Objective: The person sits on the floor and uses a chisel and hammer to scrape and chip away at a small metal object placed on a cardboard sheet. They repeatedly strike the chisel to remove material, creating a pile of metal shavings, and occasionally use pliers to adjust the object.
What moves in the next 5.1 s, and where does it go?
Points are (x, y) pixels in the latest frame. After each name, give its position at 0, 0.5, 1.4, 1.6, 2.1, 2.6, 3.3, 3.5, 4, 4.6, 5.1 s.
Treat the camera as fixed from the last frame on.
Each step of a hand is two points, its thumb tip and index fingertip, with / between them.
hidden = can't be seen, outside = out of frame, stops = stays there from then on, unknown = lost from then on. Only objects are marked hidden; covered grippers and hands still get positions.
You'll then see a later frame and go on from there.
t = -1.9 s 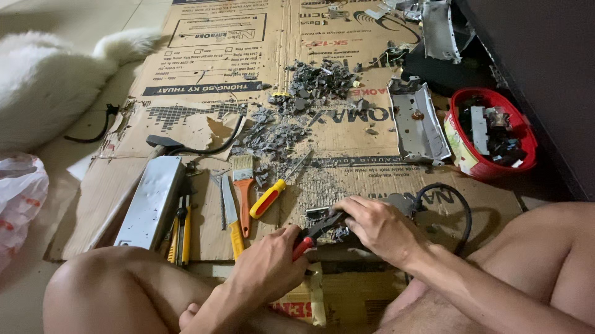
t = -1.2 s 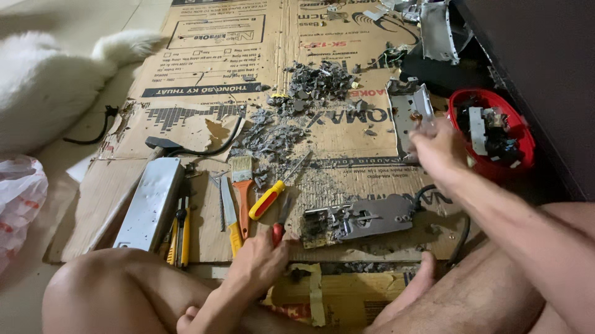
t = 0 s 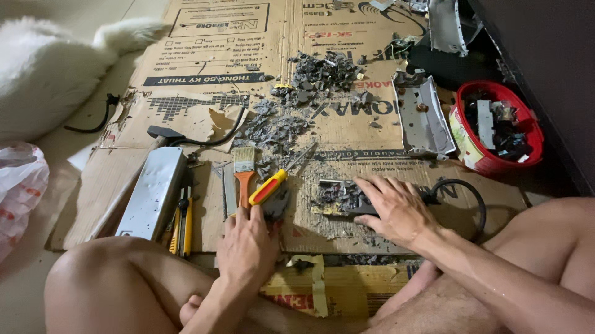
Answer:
gray metal electronic module with black cable: (364, 198) (364, 200) (366, 179) (367, 183) (374, 187) (383, 187) (375, 185) (374, 186) (374, 202) (374, 205) (372, 209)
yellow and black utility knife: (185, 221) (185, 221) (185, 221) (185, 221) (185, 221) (185, 221) (202, 208) (214, 205) (207, 215) stops
chisel-like screwdriver with tan handle: (174, 233) (174, 233) (174, 233) (174, 233) (174, 233) (174, 233) (182, 219) (185, 215) (190, 206) (309, 240) (317, 236)
left hand: (274, 226)/(257, 214) (261, 214)/(258, 196) (246, 218)/(242, 216) (256, 212)/(251, 213) (277, 227)/(267, 209) (269, 223)/(261, 220) (209, 214)/(185, 213) (184, 221)/(187, 220) (191, 206)/(190, 203) (317, 237)/(321, 242) (326, 236)/(325, 241)
right hand: (354, 221)/(355, 175) (355, 222)/(360, 179) (360, 204)/(362, 163) (361, 205)/(360, 166) (365, 202)/(372, 175) (323, 206)/(323, 203) (364, 188)/(379, 168) (357, 196)/(377, 169) (368, 224)/(377, 184) (365, 224)/(365, 185) (363, 232)/(365, 189)

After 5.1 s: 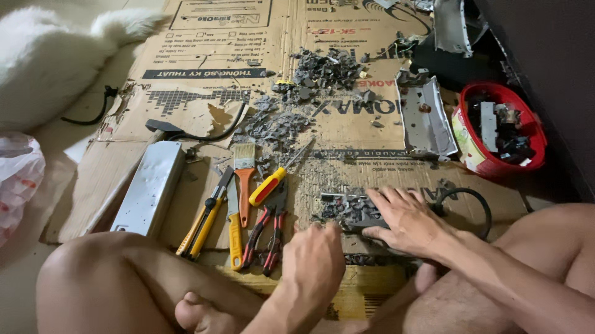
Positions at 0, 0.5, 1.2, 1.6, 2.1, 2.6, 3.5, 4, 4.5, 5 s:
chisel-like screwdriver with tan handle: (316, 236) (310, 229) (310, 222) (309, 228) (321, 226) (315, 231) (329, 223) (322, 216) (323, 219) (323, 206)
left hand: (325, 235)/(325, 240) (315, 228)/(326, 241) (324, 223)/(332, 225) (310, 224)/(320, 236) (324, 223)/(330, 224) (325, 231)/(326, 242) (335, 224)/(336, 213) (322, 206)/(326, 206) (334, 219)/(345, 224) (336, 196)/(336, 208)
right hand: (362, 232)/(365, 189) (365, 238)/(369, 191) (357, 238)/(373, 202) (359, 235)/(371, 196) (364, 234)/(370, 195) (355, 237)/(371, 200) (366, 230)/(372, 193) (367, 227)/(371, 199) (354, 237)/(372, 198) (355, 237)/(371, 203)

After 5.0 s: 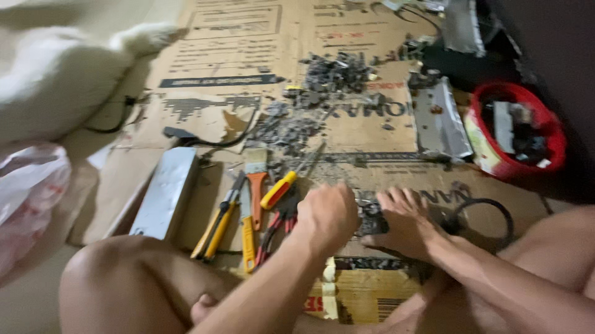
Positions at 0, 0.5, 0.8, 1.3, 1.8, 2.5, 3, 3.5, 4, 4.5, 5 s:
chisel-like screwdriver with tan handle: (330, 210) (330, 199) (333, 198) (337, 199) (342, 201) hidden hidden hidden hidden hidden hidden
left hand: (344, 200)/(343, 211) (342, 208)/(339, 215) (336, 224)/(332, 226) (341, 201)/(336, 214) (356, 214)/(345, 217) (350, 206)/(347, 218) (385, 213)/(377, 220) (411, 212)/(389, 211) (409, 220)/(401, 207) (341, 230)/(341, 237) (373, 213)/(358, 221)
right hand: (363, 241)/(379, 207) (357, 242)/(377, 209) (357, 243)/(376, 209) (359, 240)/(375, 204) (358, 240)/(377, 205) (361, 242)/(377, 211) (378, 237)/(378, 206) (378, 230)/(375, 202) (360, 247)/(375, 200) (388, 212)/(380, 196) (373, 225)/(373, 215)

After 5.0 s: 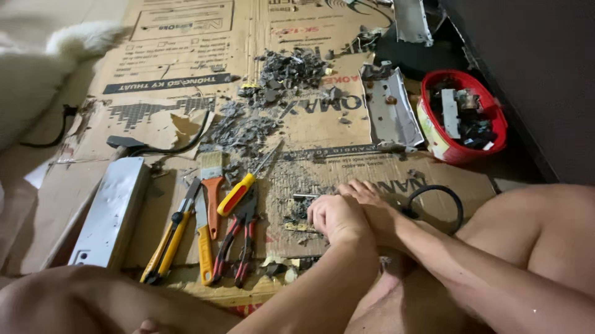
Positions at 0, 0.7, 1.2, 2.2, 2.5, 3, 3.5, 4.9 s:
chisel-like screwdriver with tan handle: hidden (277, 228) (284, 213) (283, 214) (282, 214) (288, 209) hidden (285, 226)
left hand: (337, 207)/(324, 217) (280, 224)/(288, 241) (288, 220)/(294, 220) (284, 232)/(284, 231) (281, 229)/(284, 228) (283, 226)/(284, 226) (291, 207)/(292, 208) (282, 220)/(288, 232)
right hand: (341, 219)/(341, 209) (333, 230)/(340, 190) (332, 227)/(344, 194) (337, 237)/(342, 198) (335, 237)/(342, 200) (365, 218)/(343, 201) (330, 242)/(340, 207) (332, 237)/(341, 197)

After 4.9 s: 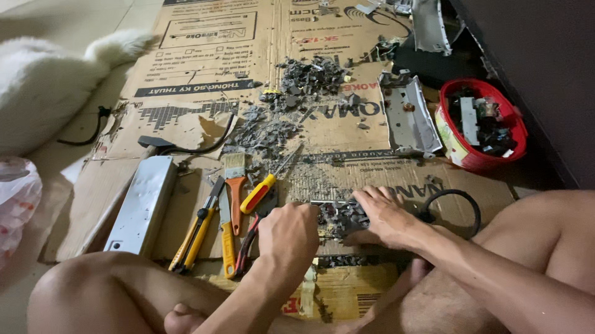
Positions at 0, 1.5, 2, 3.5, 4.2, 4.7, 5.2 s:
red and black pliers: (252, 232) (252, 232) (252, 232) (252, 232) (252, 232) (263, 229) (297, 219)
gray metal electronic module with black cable: (363, 219) (363, 215) (361, 217) (362, 214) (364, 204) (362, 207) (363, 208)
chisel-like screwdriver with tan handle: (302, 226) hidden (296, 233) hidden (285, 269) stops
left hand: (300, 221)/(305, 232) (307, 208)/(311, 214) (306, 230)/(313, 243) (331, 231)/(326, 237) (279, 219)/(241, 217) (261, 235)/(250, 227) (285, 228)/(281, 234)
right hand: (347, 239)/(355, 201) (352, 225)/(359, 201) (348, 239)/(354, 199) (371, 209)/(362, 196) (342, 222)/(365, 189) (339, 230)/(360, 189) (342, 234)/(361, 197)

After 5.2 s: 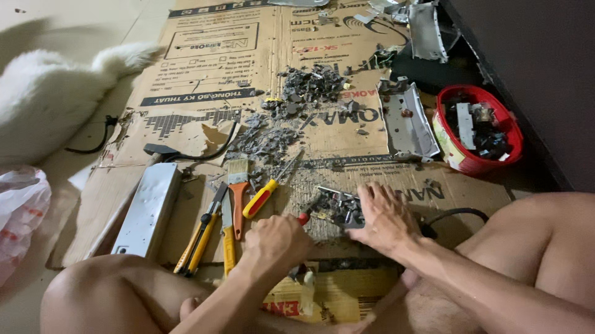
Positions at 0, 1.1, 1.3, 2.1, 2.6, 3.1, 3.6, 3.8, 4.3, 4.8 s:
red and black pliers: (297, 223) (313, 218) (311, 223) (304, 225) (308, 234) (297, 234) (293, 225) (290, 220) (287, 217) (259, 245)
small dark scrap fragment: hidden hidden hidden (329, 189) (348, 196) (491, 132) hidden hidden hidden hidden
left hand: (287, 233)/(283, 238) (313, 241)/(299, 230) (323, 242)/(309, 245) (313, 242)/(310, 247) (309, 250)/(304, 256) (300, 247)/(299, 255) (299, 222)/(295, 231) (291, 218)/(286, 226) (282, 227)/(276, 227) (275, 200)/(269, 191)
right hand: (342, 238)/(361, 202) (347, 233)/(360, 197) (352, 232)/(360, 194) (345, 226)/(355, 182) (355, 205)/(347, 197) (477, 131)/(481, 130) (362, 235)/(368, 198) (366, 235)/(367, 200) (359, 237)/(365, 199) (349, 233)/(360, 199)

